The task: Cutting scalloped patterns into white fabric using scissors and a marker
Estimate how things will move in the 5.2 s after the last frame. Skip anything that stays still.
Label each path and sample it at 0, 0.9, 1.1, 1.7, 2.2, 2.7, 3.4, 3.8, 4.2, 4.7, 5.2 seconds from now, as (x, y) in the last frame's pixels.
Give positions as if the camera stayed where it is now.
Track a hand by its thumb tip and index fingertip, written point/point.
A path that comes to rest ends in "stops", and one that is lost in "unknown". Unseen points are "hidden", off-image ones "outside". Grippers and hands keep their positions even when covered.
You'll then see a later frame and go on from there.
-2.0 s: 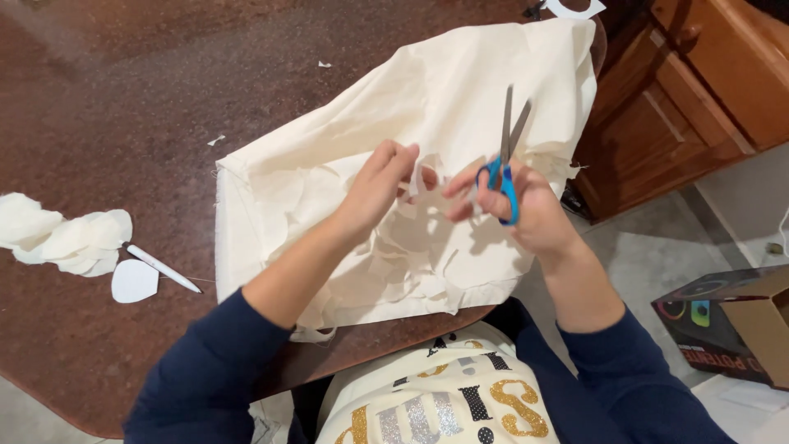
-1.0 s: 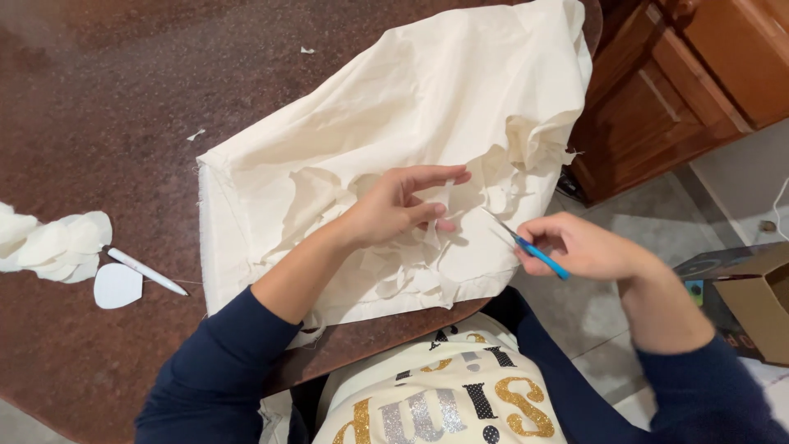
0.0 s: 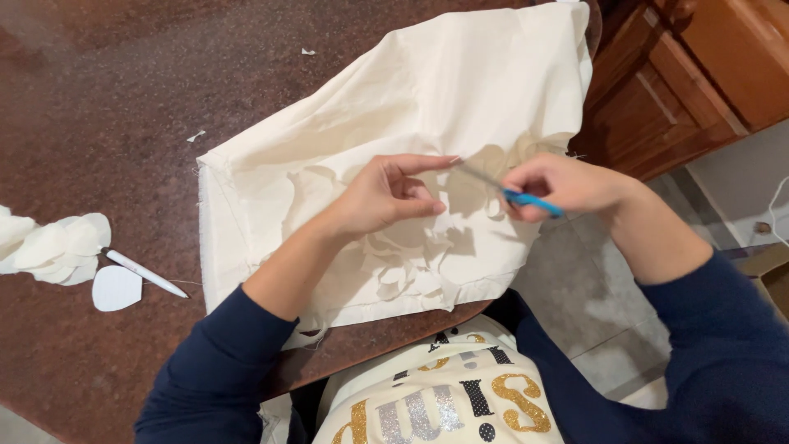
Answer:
blue-handled scissors: (510, 195) (468, 261) (469, 315) (534, 210) (578, 171) (529, 77) (495, 66) (571, 140) (530, 176) (539, 154) (637, 23)
large white fabric sheet: (404, 138) (400, 145) (398, 138) (402, 132) (419, 204) (429, 188) (373, 169) (399, 216) (400, 221) (403, 201) (423, 169)
left hand: (439, 210)/(451, 156) (481, 181)/(479, 159) (484, 186)/(473, 170) (475, 203)/(492, 148) (465, 195)/(476, 122) (439, 166)/(453, 93) (467, 134)/(472, 128) (465, 162)/(483, 115) (476, 190)/(498, 131) (455, 168)/(468, 90) (423, 133)/(441, 106)
right hand: (513, 223)/(526, 215) (441, 287)/(452, 261) (457, 343)/(471, 316) (532, 234)/(546, 230) (583, 198)/(557, 193) (504, 97)/(543, 95) (495, 86)/(528, 64) (560, 182)/(572, 174) (538, 207)/(548, 195) (507, 206)/(525, 153) (568, 52)/(592, 48)

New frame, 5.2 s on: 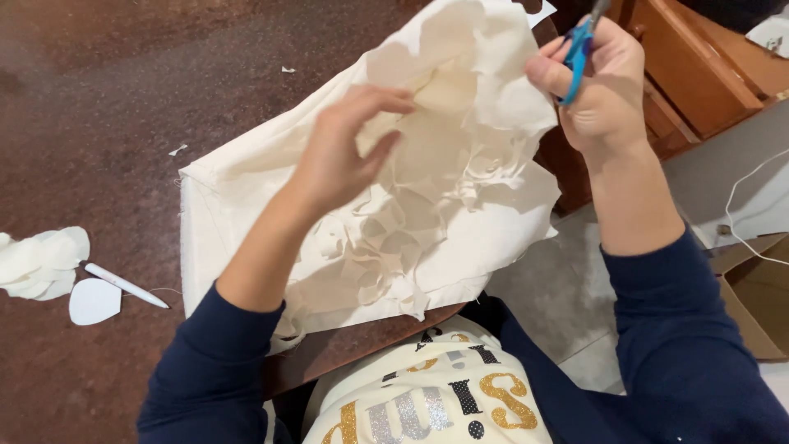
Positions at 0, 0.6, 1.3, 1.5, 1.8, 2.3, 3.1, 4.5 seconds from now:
blue-handled scissors: (584, 37) (504, 62) (506, 205) (484, 197) (546, 163) (485, 162) (494, 220) (518, 224)
large white fabric sheet: (401, 173) (363, 150) (376, 134) (373, 141) (388, 215) (377, 146) (385, 136) (385, 146)
left hand: (398, 137)/(414, 112) (461, 177)/(446, 165) (445, 202)/(478, 143) (449, 211)/(484, 145) (428, 191)/(458, 123) (451, 197)/(421, 190) (444, 205)/(463, 162) (453, 203)/(469, 162)
right hand: (527, 63)/(547, 59) (467, 80)/(500, 81) (504, 238)/(509, 216) (490, 229)/(487, 214) (544, 209)/(528, 196) (461, 189)/(483, 174) (485, 246)/(502, 243) (511, 241)/(524, 243)

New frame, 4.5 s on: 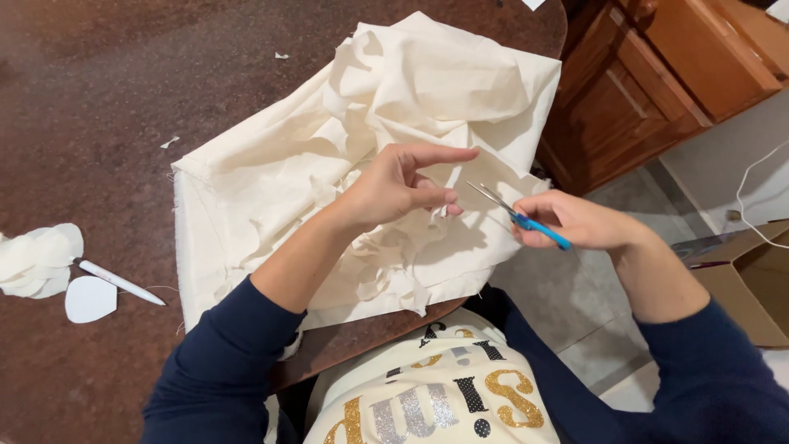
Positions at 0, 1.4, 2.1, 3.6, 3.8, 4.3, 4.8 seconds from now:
blue-handled scissors: (520, 220) (491, 161) (465, 171) outside outside outside outside
large white fabric sheet: (382, 138) (389, 164) stops
bunch of fabric scraps: hidden (289, 271) (176, 337) (15, 170) stops
left hand: (452, 199)/(469, 156) (256, 304)/(256, 304) (116, 356)/(146, 328) (146, 175)/(137, 181) (133, 170)/(124, 174) (116, 167)/(111, 174) (76, 154)/(69, 152)
right hand: (513, 238)/(526, 239) (489, 161)/(478, 163) (476, 157)/(474, 159) (144, 194)/(179, 220) (143, 191)/(183, 232) (145, 183)/(177, 229) (149, 195)/(182, 228)

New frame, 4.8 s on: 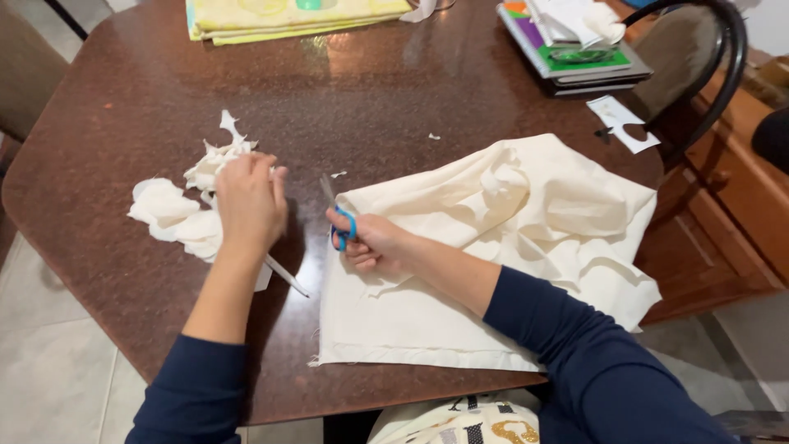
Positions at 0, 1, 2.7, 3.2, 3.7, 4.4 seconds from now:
blue-handled scissors: (338, 212) (297, 204) (299, 220) stops
large white fabric sheet: (493, 241) (493, 241) hidden hidden (556, 138) (478, 186)
left hand: (283, 168)/(275, 166) (301, 208)/(286, 212) unknown
right hand: (327, 211)/(337, 244) (398, 172)/(390, 164) unknown

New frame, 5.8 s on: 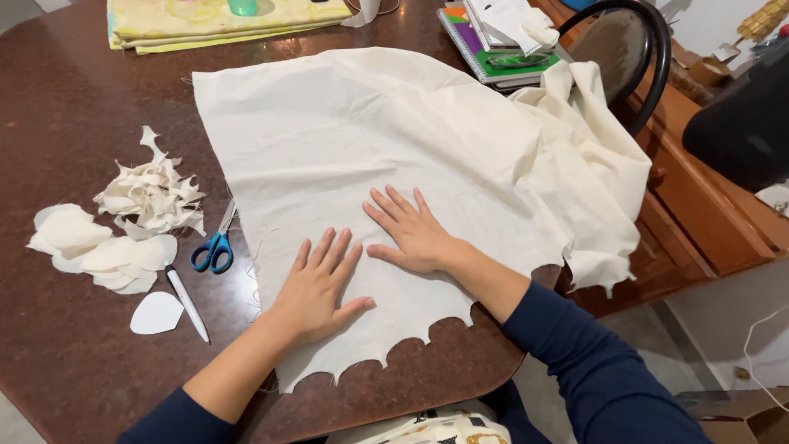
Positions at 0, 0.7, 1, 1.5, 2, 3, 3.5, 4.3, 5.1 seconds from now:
large white fabric sheet: (413, 179) (411, 192) (435, 172) (398, 191) (379, 196) (364, 185) (383, 189) (376, 199) (377, 201)
left hand: (375, 305)/(359, 248) (366, 304)/(361, 245) (368, 304)/(363, 246) (371, 303)/(363, 247) (372, 303)/(362, 248) (376, 316)/(360, 254) (376, 335)/(370, 271) (363, 297)/(339, 248) (371, 317)/(349, 262)
right hand: (366, 254)/(363, 208) (560, 267)/(545, 258) (602, 205)/(587, 189) (418, 177)/(408, 173) (553, 171)/(574, 155) (418, 214)/(414, 176) (414, 296)/(399, 246) (377, 193)/(371, 155) (387, 185)/(389, 154)

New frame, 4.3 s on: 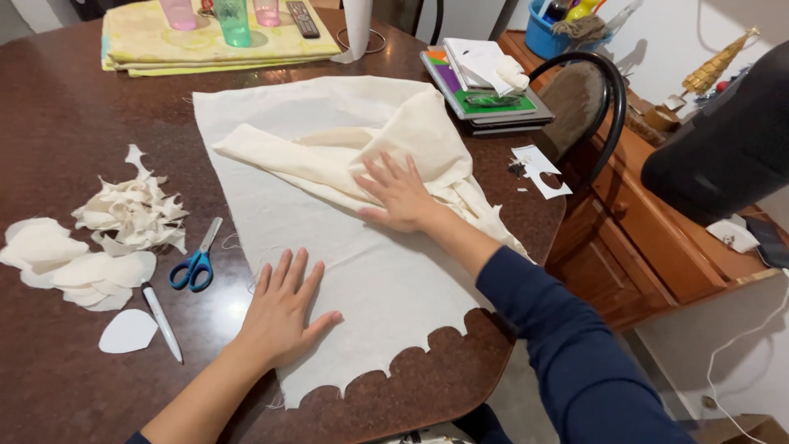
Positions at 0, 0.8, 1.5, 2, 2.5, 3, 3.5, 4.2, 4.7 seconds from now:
white marker pen: (162, 322) (162, 322) (162, 322) (162, 322) (162, 322) (176, 329) (382, 259) (375, 266) (363, 311)
white paper petal template: (128, 332) (128, 332) (128, 332) (128, 332) (145, 335) (138, 348) (208, 319) (336, 287) (330, 331)
left hand: (342, 315)/(320, 266) (349, 334)/(329, 280) (350, 332)/(330, 280) (311, 396)/(297, 338) (161, 366)/(142, 338) (122, 369)/(127, 344) (189, 320)/(205, 310) (324, 286)/(334, 289) (309, 357)/(307, 279)
right hand: (359, 215)/(355, 179) (369, 208)/(372, 179) (369, 208)/(372, 179) (373, 211)/(369, 185) (204, 340)/(220, 323) (199, 348)/(215, 346) (364, 277)/(361, 232) (344, 286)/(338, 269) (336, 322)/(335, 309)

